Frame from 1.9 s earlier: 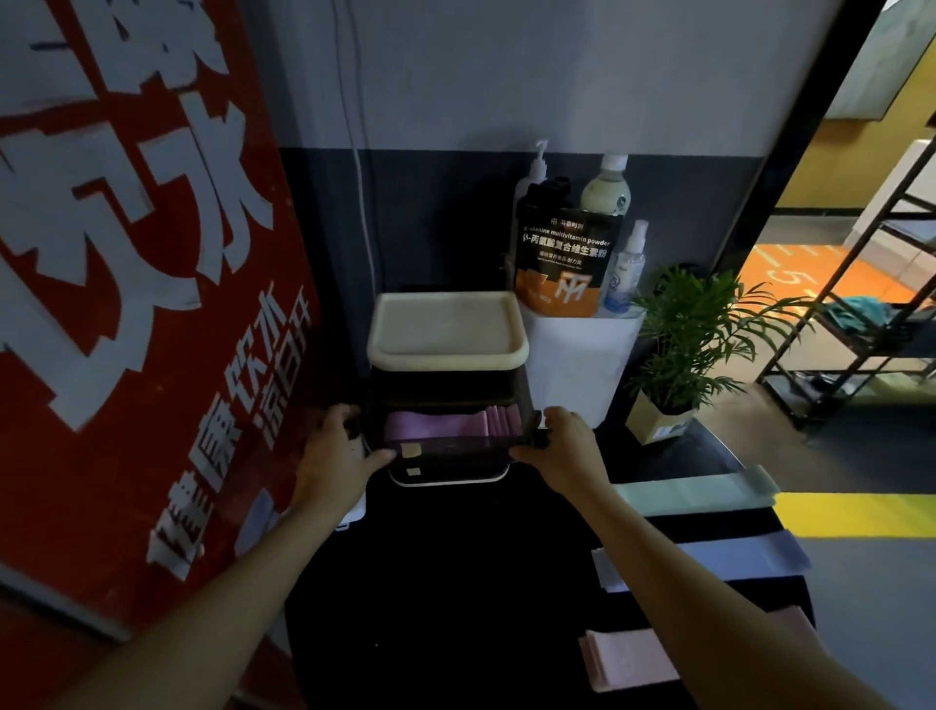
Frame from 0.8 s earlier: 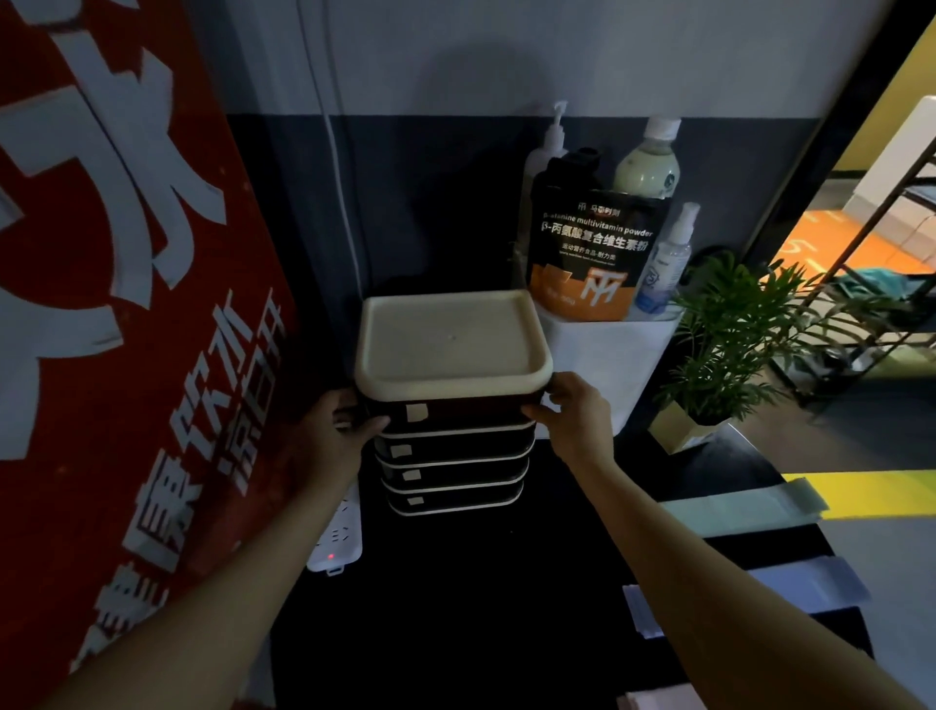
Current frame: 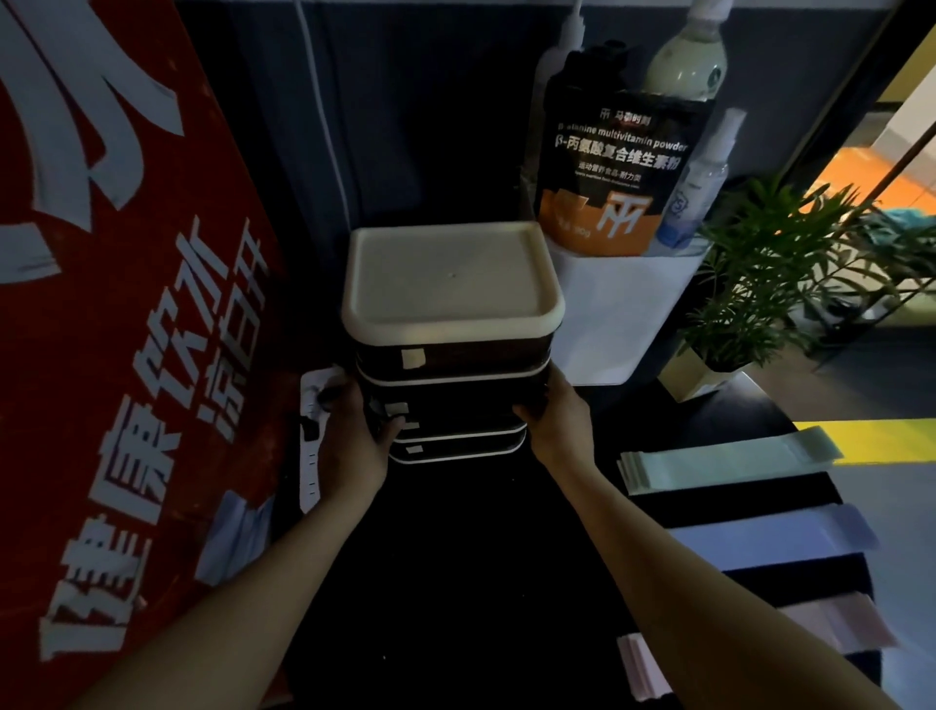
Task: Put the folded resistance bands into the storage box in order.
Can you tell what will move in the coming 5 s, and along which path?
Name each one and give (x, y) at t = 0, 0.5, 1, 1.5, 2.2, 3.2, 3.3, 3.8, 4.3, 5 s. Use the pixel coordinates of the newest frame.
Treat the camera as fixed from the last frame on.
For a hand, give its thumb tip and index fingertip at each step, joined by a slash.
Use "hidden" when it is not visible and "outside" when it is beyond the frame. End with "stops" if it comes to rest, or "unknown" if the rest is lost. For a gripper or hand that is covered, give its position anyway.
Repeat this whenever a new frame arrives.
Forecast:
dark translucent drawer: (455, 403) (455, 437) (460, 450) (465, 462) stops
pink resistance bands: (760, 644) (760, 644) (760, 644) (760, 644) (746, 643) (714, 665) (705, 656) (702, 651) (685, 664) (545, 446)
left hand: (398, 415)/(365, 367) (400, 464)/(362, 413) (395, 498)/(353, 447) (563, 633)/(550, 603) (637, 658)/(623, 652) (658, 656)/(672, 641) (653, 656)/(655, 638) (659, 662)/(629, 630) (650, 674)/(636, 639) (487, 458)/(473, 429)
right hand: (522, 404)/(533, 364) (525, 464)/(547, 425) (537, 482)/(555, 440) (699, 631)/(693, 615) (730, 662)/(720, 660) (677, 656)/(697, 672) (710, 652)/(719, 669) (765, 657)/(790, 646) (736, 677)/(744, 686) (611, 471)/(616, 454)

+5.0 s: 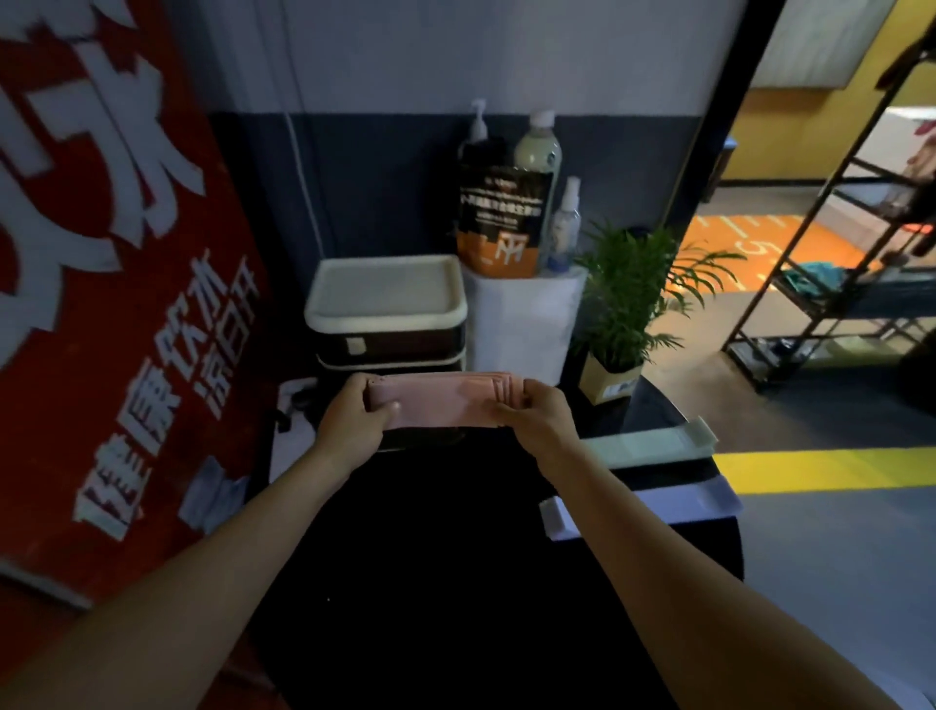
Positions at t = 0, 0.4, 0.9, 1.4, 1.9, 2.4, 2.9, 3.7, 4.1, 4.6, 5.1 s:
dark translucent drawer: (409, 435) (409, 435) (409, 435) (409, 435) (391, 412) (396, 390) stops
dark translucent drawer: hidden hidden hidden hidden hidden (400, 415) (400, 415) (400, 419) (395, 434) (393, 444) (391, 445)
pink resistance bands: (443, 400) (395, 389) (393, 413) (390, 413) (393, 402) (400, 380) hidden hidden hidden hidden hidden
left hand: (395, 400)/(389, 384) (353, 389)/(340, 375) (356, 401)/(348, 397) (343, 432)/(344, 405) (334, 421)/(313, 390) (343, 397)/(325, 367) (348, 385)/(326, 361) (362, 427)/(337, 399) (355, 444)/(328, 426) (352, 463)/(327, 444) (437, 514)/(427, 503)
right hand: (484, 411)/(493, 404) (423, 388)/(446, 392) (425, 402)/(441, 400) (441, 415)/(456, 394) (445, 416)/(466, 405) (448, 382)/(474, 360) (442, 377)/(462, 359) (440, 420)/(455, 393) (441, 448)/(462, 425) (444, 461)/(464, 440) (521, 494)/(534, 479)

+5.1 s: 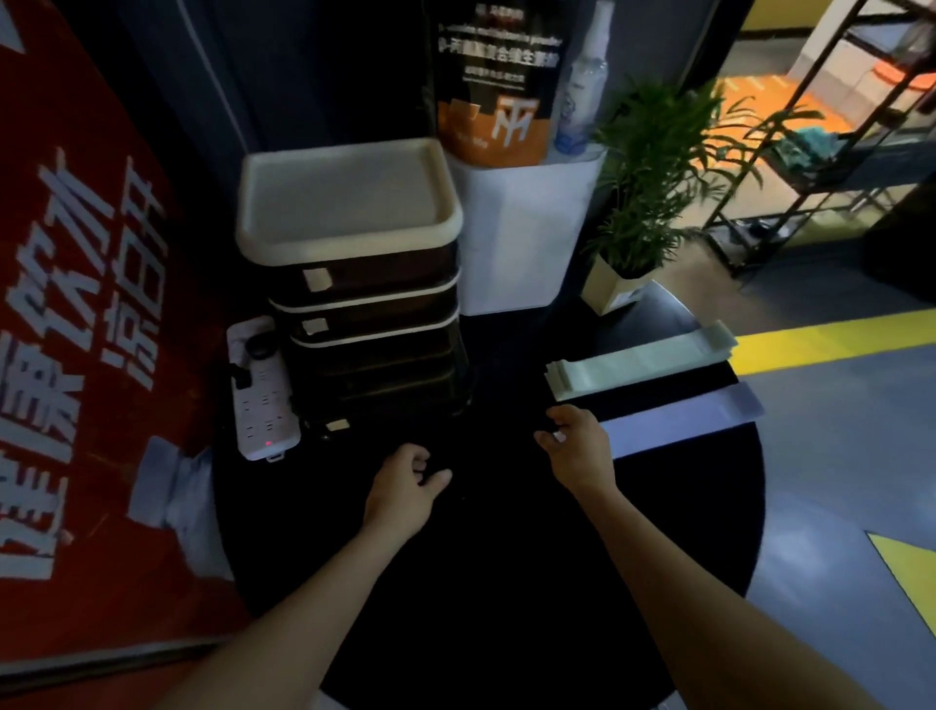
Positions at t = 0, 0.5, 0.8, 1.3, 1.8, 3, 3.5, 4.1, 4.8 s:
lavender-blue resistance bands: (665, 423) (657, 425) (654, 427) (615, 435) (640, 428) (637, 436) (632, 440) (560, 384) (388, 369)
left hand: (446, 465)/(431, 453) (579, 450)/(544, 438) (581, 451)/(563, 451) (536, 449)/(523, 447) (595, 420)/(589, 416) (616, 450)/(588, 440) (622, 453)/(588, 435) (543, 403)/(522, 368) (359, 383)/(336, 361)
right hand: (538, 430)/(548, 410) (646, 431)/(642, 415) (656, 434)/(645, 419) (613, 449)/(601, 437) (601, 410)/(594, 438) (679, 427)/(690, 430) (671, 441)/(678, 436) (599, 391)/(610, 387) (419, 363)/(444, 359)

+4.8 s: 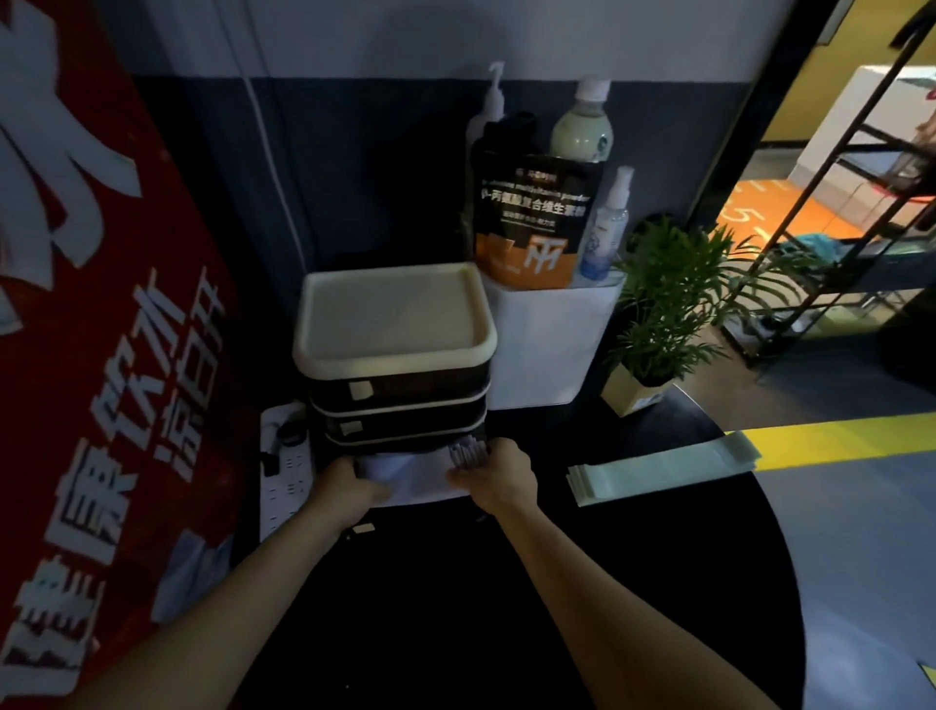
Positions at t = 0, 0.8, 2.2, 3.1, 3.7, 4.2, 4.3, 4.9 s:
dark translucent drawer: (414, 505) (414, 505) (415, 464) (410, 449) stops
dark translucent drawer: hidden hidden hidden (412, 467) (414, 468) (414, 481) (414, 491) (414, 506)
lavender-blue resistance bands: (420, 473) (420, 486) (416, 449) hidden hidden hidden hidden hidden
left hand: (392, 488)/(370, 461) (396, 526)/(410, 484) (362, 475)/(361, 453) (362, 448)/(330, 421) (376, 465)/(343, 436) (379, 500)/(337, 463) (377, 513)/(342, 477) (372, 540)/(344, 504)
right hand: (452, 471)/(476, 468) (443, 484)/(465, 475) (478, 454)/(473, 435) (463, 442)/(479, 413) (459, 456)/(470, 434) (465, 487)/(478, 453) (465, 499)/(478, 466) (471, 533)/(484, 496)

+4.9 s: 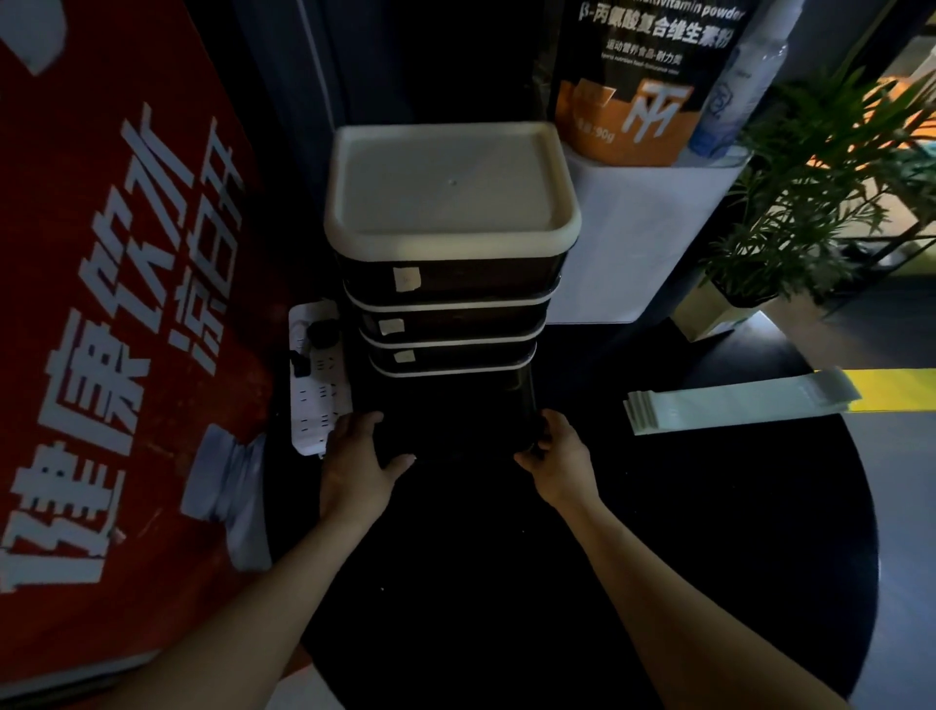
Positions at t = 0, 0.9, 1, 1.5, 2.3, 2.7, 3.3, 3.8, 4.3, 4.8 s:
mint green resistance bands: (740, 403) (748, 400) (742, 400) (743, 403) (664, 469) (727, 450) (701, 446) (696, 450) (689, 452) (689, 456)
left hand: (409, 452)/(380, 412) (654, 413)/(610, 406) (651, 407)/(617, 411) (658, 413)/(638, 409) (578, 468)/(563, 464) (656, 408)/(690, 439) (681, 461)/(640, 459) (682, 471)/(644, 457) (678, 468)/(634, 447) (681, 472)/(645, 451)
right hand: (516, 452)/(531, 416) (734, 407)/(735, 387) (735, 405)/(735, 383) (741, 411)/(737, 388) (633, 472)/(626, 453) (665, 445)/(677, 445) (749, 428)/(760, 414) (738, 443)/(741, 435) (725, 452)/(728, 458) (726, 464)/(725, 460)

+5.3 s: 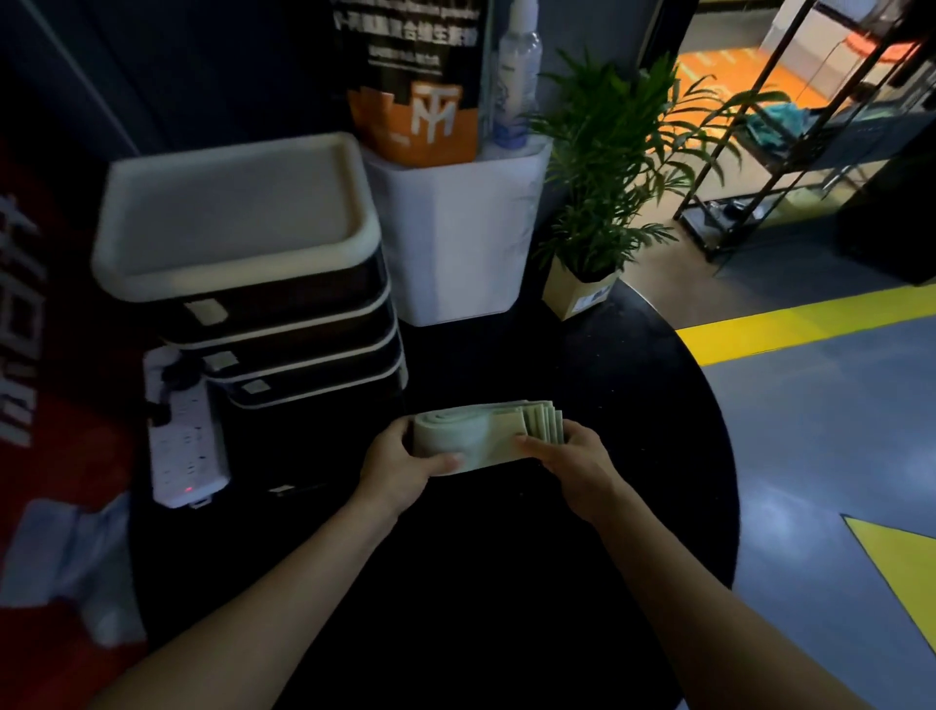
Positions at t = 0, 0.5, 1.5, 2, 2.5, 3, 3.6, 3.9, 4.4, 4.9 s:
dark translucent drawer: (314, 447) (314, 447) (314, 447) (314, 447) (314, 447) (314, 447) (328, 411) (329, 406) (328, 407) (335, 417)
mint green resistance bands: (486, 435) (334, 427) (326, 444) (329, 442) (325, 425) (328, 407) (329, 400) (330, 397) (328, 395) (339, 402)
left hand: (464, 457)/(437, 420) (306, 452)/(282, 425) (320, 493)/(340, 438) (279, 501)/(313, 455) (260, 482)/(299, 453) (270, 460)/(306, 437) (273, 433)/(222, 391) (279, 422)/(236, 392) (294, 440)/(293, 411) (338, 455)/(343, 414)
right hand: (515, 440)/(520, 432) (357, 429)/(375, 422) (358, 448)/(364, 399) (388, 485)/(369, 450) (383, 472)/(361, 432) (388, 435)/(367, 406) (388, 398)/(406, 349) (383, 395)/(399, 341) (382, 400)/(375, 383) (393, 414)/(380, 412)

